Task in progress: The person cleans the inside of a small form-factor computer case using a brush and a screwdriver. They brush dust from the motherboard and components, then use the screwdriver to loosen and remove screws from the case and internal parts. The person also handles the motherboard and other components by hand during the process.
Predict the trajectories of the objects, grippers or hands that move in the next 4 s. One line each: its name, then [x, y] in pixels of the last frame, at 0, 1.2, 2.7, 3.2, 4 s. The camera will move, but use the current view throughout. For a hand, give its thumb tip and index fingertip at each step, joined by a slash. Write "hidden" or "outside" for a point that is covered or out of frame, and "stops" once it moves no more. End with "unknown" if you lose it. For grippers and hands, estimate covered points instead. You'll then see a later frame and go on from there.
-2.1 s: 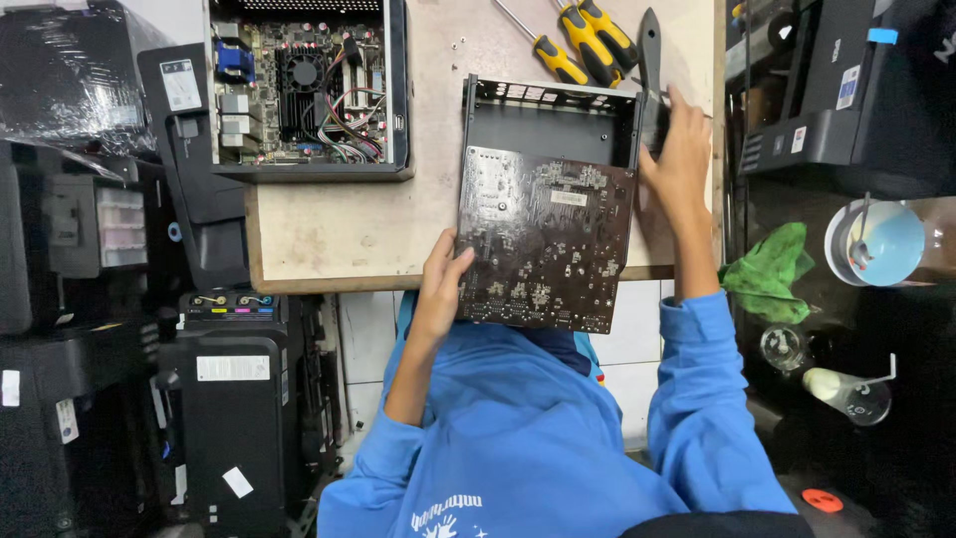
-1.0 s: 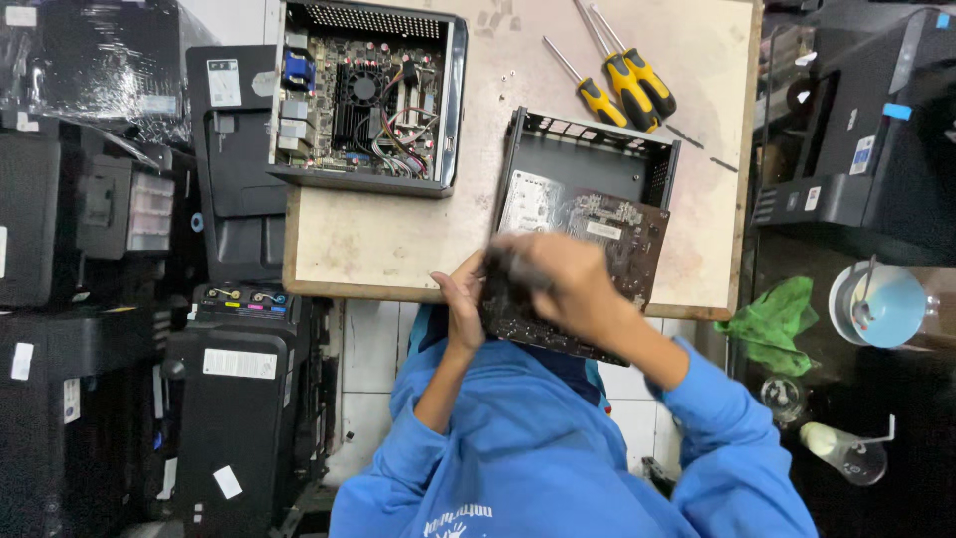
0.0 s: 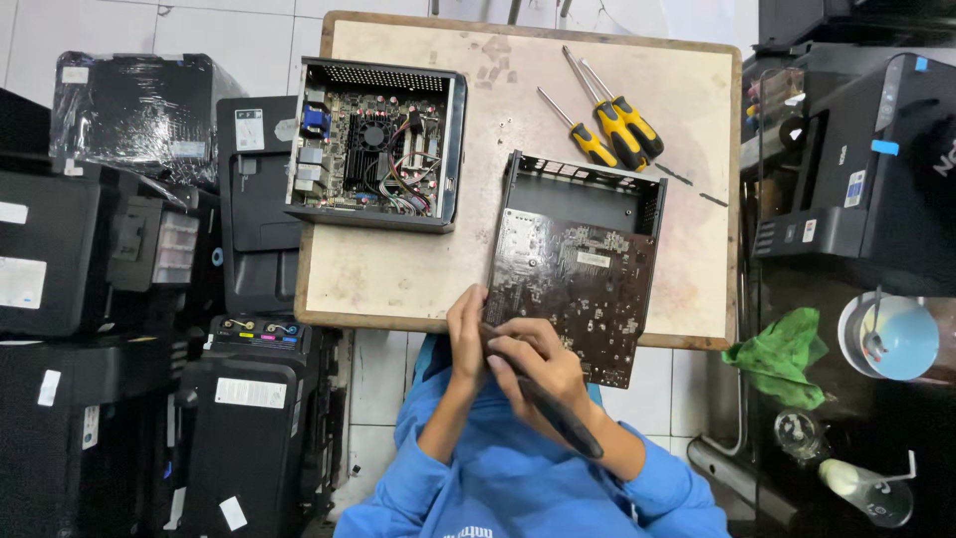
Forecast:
dark-handled paintbrush: [541, 398] [634, 171] [667, 368] [696, 386] [761, 328]
motherboard: [571, 294] [562, 301] [571, 297] [582, 296] [619, 283]
left hand: [480, 294]/[492, 298] [498, 300]/[507, 301] [502, 291]/[505, 298] [502, 285]/[516, 293] [536, 247]/[542, 242]
right hand: [496, 358]/[490, 347] [552, 179]/[559, 171] [633, 354]/[631, 329] [648, 342]/[644, 328] [699, 289]/[698, 281]

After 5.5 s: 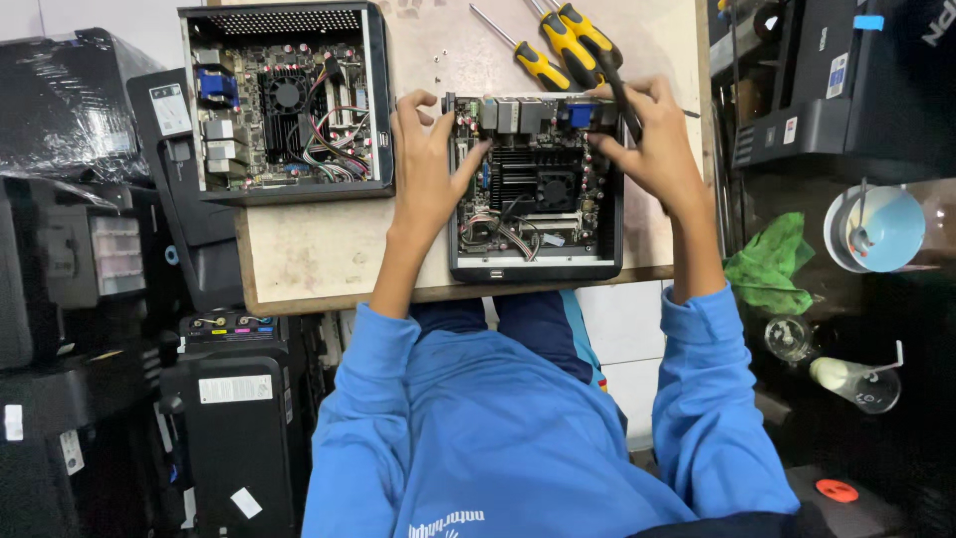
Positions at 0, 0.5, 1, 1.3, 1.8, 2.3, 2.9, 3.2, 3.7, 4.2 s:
dark-handled paintbrush: [623, 102] [623, 102] [622, 152] stops
motherboard: [533, 172] [534, 170] [536, 169] [538, 167] [539, 175] [531, 194] [525, 195] [526, 197] [526, 197] [516, 216]
small black computer case: [535, 190] [535, 190] [535, 190] [535, 190] [535, 190] [535, 190] [533, 196] [534, 199] [537, 202] [523, 217]
left hand: [486, 141]/[456, 128] [484, 137]/[441, 87] [509, 134]/[481, 84] [527, 127]/[517, 96] [531, 128]/[517, 99] [509, 101]/[503, 108] [511, 132]/[494, 114] [519, 150]/[497, 107] [481, 136]/[479, 107] [428, 184]/[431, 155]
right hand: [593, 137]/[591, 89] [585, 119]/[588, 88] [640, 128]/[651, 99] [563, 120]/[575, 87] [565, 122]/[581, 90] [554, 148]/[569, 117] [579, 145]/[593, 140] [650, 119]/[658, 159] [624, 167]/[631, 151] [585, 274]/[627, 247]

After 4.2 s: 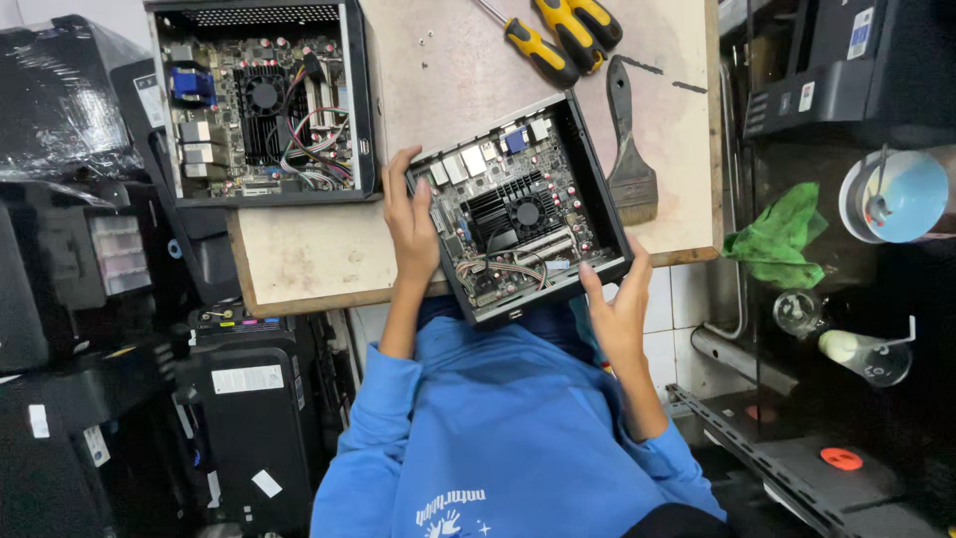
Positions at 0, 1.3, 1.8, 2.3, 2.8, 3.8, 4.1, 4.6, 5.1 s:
motherboard: [511, 208] [489, 206] [493, 207] [489, 209] [492, 202] [492, 201] stops
small black computer case: [518, 209] [498, 198] stops
left hand: [417, 179]/[419, 147] [449, 273]/[429, 275] [444, 275]/[420, 226] [529, 262]/[498, 163] [523, 255]/[539, 153] [519, 242]/[533, 156] [517, 241]/[532, 144] [532, 244]/[534, 138] [446, 273]/[395, 255]
right hand: [585, 264]/[629, 234] [564, 196]/[573, 164] [518, 255]/[489, 159] [627, 218]/[645, 202] [596, 197]/[610, 175] [596, 200]/[609, 180] [594, 199]/[608, 179] [594, 202]/[607, 183] [582, 221]/[609, 182]

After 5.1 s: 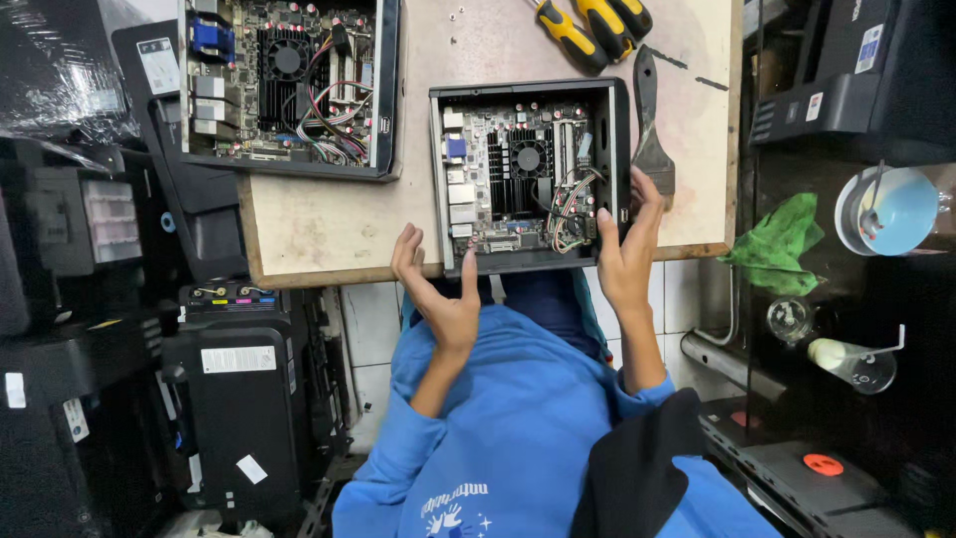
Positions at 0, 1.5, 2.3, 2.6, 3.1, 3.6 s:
motherboard: [515, 176] [530, 195] [523, 196] stops
small black computer case: [529, 176] [533, 203] stops
left hand: [468, 252]/[418, 231] [464, 225]/[433, 163] [452, 206]/[435, 176] stops
right hand: [605, 209]/[635, 170] [621, 254]/[637, 266] [522, 234]/[514, 179] [522, 234]/[508, 182] [517, 228]/[500, 178] [514, 224]/[499, 176]

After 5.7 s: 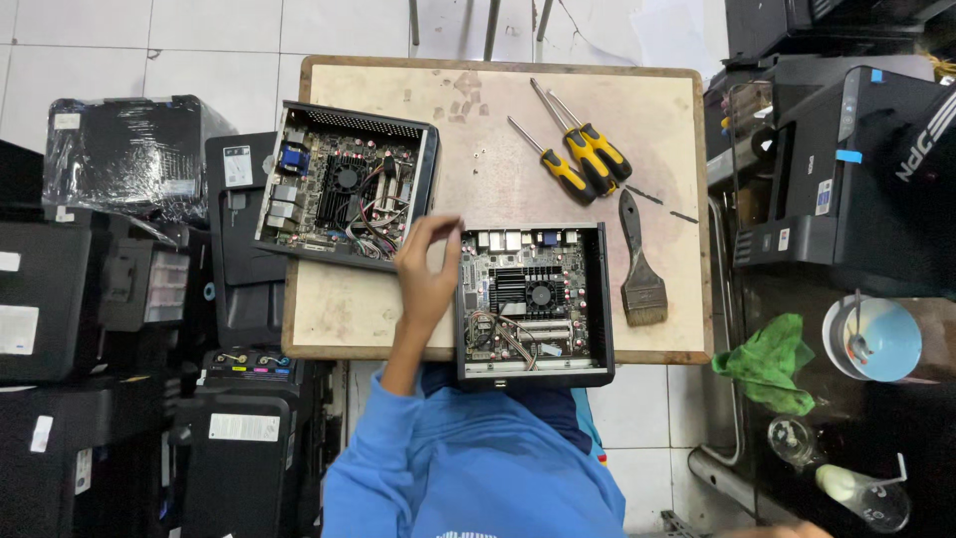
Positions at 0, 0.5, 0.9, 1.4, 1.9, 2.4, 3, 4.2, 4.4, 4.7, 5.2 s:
yellow and black screwdriver: [550, 158] [550, 158] [550, 158] [550, 158] [550, 158] [555, 158] [588, 276] [561, 344] [559, 346] [561, 348] [557, 359]
tiny silver screw: hidden hidden hidden hidden hidden [463, 231] [484, 264] [492, 275] [496, 275] [500, 276] [520, 286]
left hand: [458, 232]/[460, 218] [465, 173]/[475, 176] [466, 172]/[481, 166] [460, 173]/[479, 171] [494, 179]/[508, 174] [456, 243]/[460, 232] [477, 269]/[480, 255] [486, 275]/[493, 260] [490, 276]/[498, 257] [493, 276]/[501, 260] [513, 283]/[518, 266]

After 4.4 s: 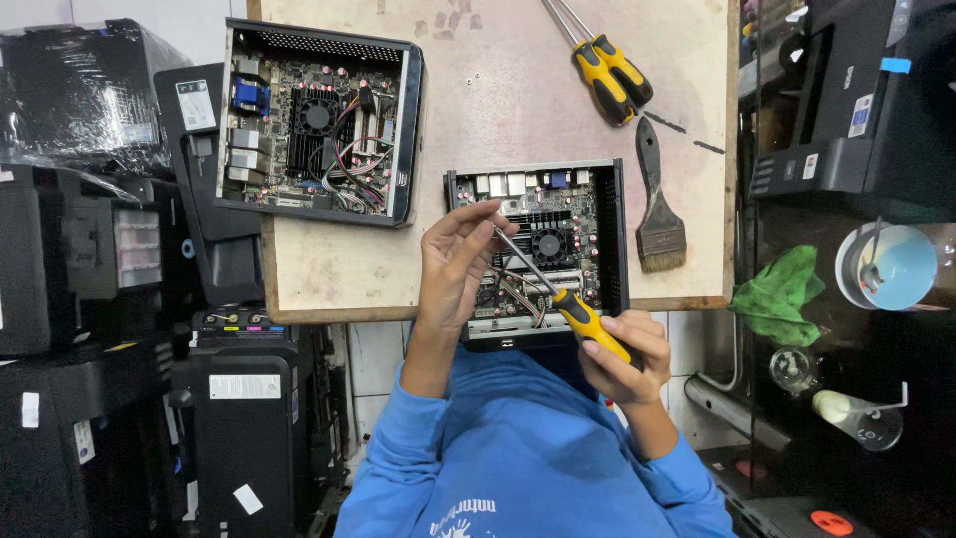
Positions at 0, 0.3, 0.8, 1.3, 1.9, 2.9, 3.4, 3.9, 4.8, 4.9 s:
motherboard: [532, 242] [532, 242] [532, 242] [532, 242] [531, 244] [527, 257] stops
yellow and black screwdriver: [568, 302] [570, 303] [565, 315] [571, 322] [627, 316] [614, 272] [599, 252] [593, 242] stops
tiny silver screw: [494, 226] [499, 226] [522, 236] [536, 234] [606, 215] [584, 196] [556, 192] hidden hidden hidden
left hand: [488, 227]/[495, 203] [491, 227]/[500, 206] [514, 234]/[519, 213] [519, 238]/[529, 210] [463, 184]/[486, 163] [439, 243]/[454, 234] [435, 248]/[432, 238] stops
right hand: [579, 338]/[586, 348] [581, 333]/[590, 347] [561, 343]/[581, 326] [560, 347]/[582, 337] [611, 342]/[636, 332] [603, 293]/[622, 278] [597, 266]/[610, 251] [589, 254]/[602, 237] [588, 246]/[600, 231] [587, 246]/[601, 232]

